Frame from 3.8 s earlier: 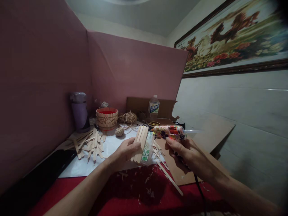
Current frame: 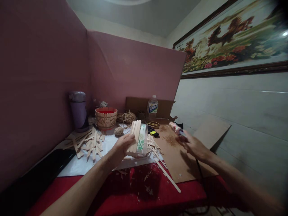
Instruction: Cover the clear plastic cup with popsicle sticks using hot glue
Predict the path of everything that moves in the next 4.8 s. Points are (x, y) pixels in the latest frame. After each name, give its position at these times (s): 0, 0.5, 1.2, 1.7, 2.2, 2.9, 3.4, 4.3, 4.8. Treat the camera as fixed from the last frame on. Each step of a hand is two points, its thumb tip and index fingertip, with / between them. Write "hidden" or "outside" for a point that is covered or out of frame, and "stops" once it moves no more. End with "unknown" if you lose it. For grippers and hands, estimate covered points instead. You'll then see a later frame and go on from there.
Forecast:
clear plastic cup partly covered with popsicle sticks: (138, 137) (133, 134) (135, 134) (132, 133) (132, 133) (129, 131) (129, 132) (115, 121) (116, 120)
floral hot glue gun: (174, 140) (179, 144) (181, 147) stops
left hand: (137, 137)/(141, 138) (132, 133)/(134, 132) (134, 135)/(134, 135) (131, 132)/(132, 132) (132, 132)/(133, 131) (129, 130)/(129, 127) (130, 131)/(129, 132) (111, 118)/(116, 113) (112, 118)/(116, 115)

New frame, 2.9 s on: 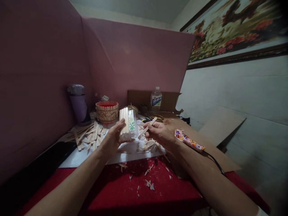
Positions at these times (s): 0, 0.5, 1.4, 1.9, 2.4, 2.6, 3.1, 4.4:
clear plastic cup partly covered with popsicle sticks: (128, 124) (128, 125) (112, 112) (113, 112) (106, 110) (105, 110) (117, 117) (139, 134)
wooden popsicle stick: (147, 128) (147, 128) hidden hidden hidden (112, 147) (112, 147) hidden
wooden popsicle stick: hidden hidden hidden hidden hidden (117, 142) (126, 134) (143, 135)
left hand: (127, 122)/(128, 119) (129, 124)/(128, 125) (107, 109)/(113, 105) (107, 109)/(113, 107) (100, 106)/(108, 103) (98, 106)/(107, 103) (114, 113)/(117, 111) (138, 130)/(144, 130)
right hand: (147, 125)/(145, 127) (146, 129)/(146, 127) (121, 149)/(119, 149) (115, 142)/(114, 140) unknown

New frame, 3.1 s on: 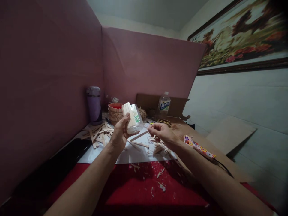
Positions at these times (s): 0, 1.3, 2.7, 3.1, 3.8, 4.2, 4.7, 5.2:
clear plastic cup partly covered with popsicle sticks: (133, 118) (152, 136) (153, 137) (154, 138) (147, 132) (144, 129) stops
wooden popsicle stick: (140, 136) (157, 137) (157, 139) (157, 139) (147, 129) (146, 128) stops
left hand: (131, 115)/(132, 113) (151, 132)/(156, 133) (155, 136)/(155, 134) (160, 140)/(154, 133) (149, 130)/(152, 131) (149, 130)/(149, 130) (149, 129)/(147, 129) (148, 129)/(145, 129)
right hand: (147, 129)/(149, 132) (161, 123)/(161, 122) (158, 125)/(159, 124) (158, 124)/(159, 124) (158, 128)/(156, 124) (149, 140)/(150, 136) stops

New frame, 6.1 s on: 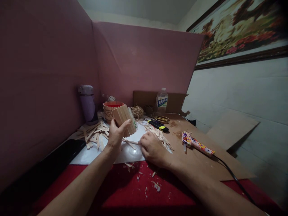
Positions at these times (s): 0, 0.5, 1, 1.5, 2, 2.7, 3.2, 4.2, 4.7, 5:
clear plastic cup partly covered with popsicle sticks: (125, 121) (131, 124) (134, 129) (138, 134) (137, 133) (136, 134) (136, 133) (137, 133) stops
left hand: (131, 120)/(124, 117) (136, 124)/(129, 121) (140, 132)/(133, 123) (144, 139)/(138, 126) (141, 139)/(137, 124) (142, 138)/(137, 126) (142, 138)/(137, 126) (141, 138)/(137, 125) (141, 137)/(137, 125) (138, 137)/(137, 124)
right hand: (140, 145)/(139, 147) (151, 144)/(148, 148) (152, 143)/(147, 148) (155, 135)/(148, 137) (156, 133)/(148, 134) (153, 135)/(141, 124) (154, 137)/(141, 125) (154, 131)/(146, 123) (154, 133)/(146, 124) (153, 133)/(145, 125)

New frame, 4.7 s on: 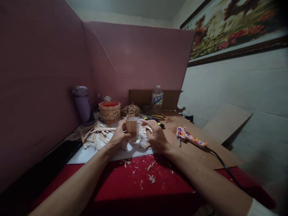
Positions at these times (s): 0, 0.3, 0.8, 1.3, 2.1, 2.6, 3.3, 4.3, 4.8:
clear plastic cup partly covered with popsicle sticks: (133, 129) (133, 129) (130, 129) (131, 129) (131, 129) (132, 132) (133, 132) (127, 126) (129, 128)
left hand: (136, 134)/(132, 123) (134, 134)/(132, 122) (134, 135)/(131, 124) (135, 135)/(130, 123) (136, 135)/(133, 123) (136, 136)/(136, 123) (136, 136)/(135, 124) (129, 124)/(127, 121) (133, 124)/(134, 124)
right hand: (148, 129)/(140, 122) (148, 130)/(140, 123) (148, 130)/(140, 124) (147, 131)/(139, 125) (143, 132)/(138, 122) (144, 125)/(141, 119) (154, 117)/(152, 119) (165, 110)/(164, 117) (137, 136)/(137, 130)

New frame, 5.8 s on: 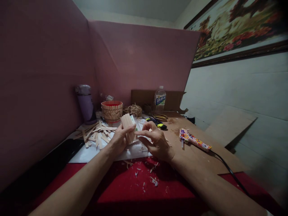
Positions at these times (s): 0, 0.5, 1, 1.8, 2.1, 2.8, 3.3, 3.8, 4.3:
left hand: (137, 126)/(133, 122) (138, 124)/(134, 121) (138, 131)/(132, 120) (117, 112)/(114, 114) (112, 111)/(109, 113) (128, 120)/(125, 116) (139, 128)/(138, 121) (139, 126)/(138, 127) (147, 137)/(147, 139)
right hand: (140, 138)/(135, 135) (142, 135)/(137, 131) (149, 125)/(144, 125) (150, 123)/(148, 126) (154, 139)/(154, 139) (156, 132)/(156, 135) (150, 127)/(149, 127) (150, 128)/(147, 129) (150, 122)/(149, 127)

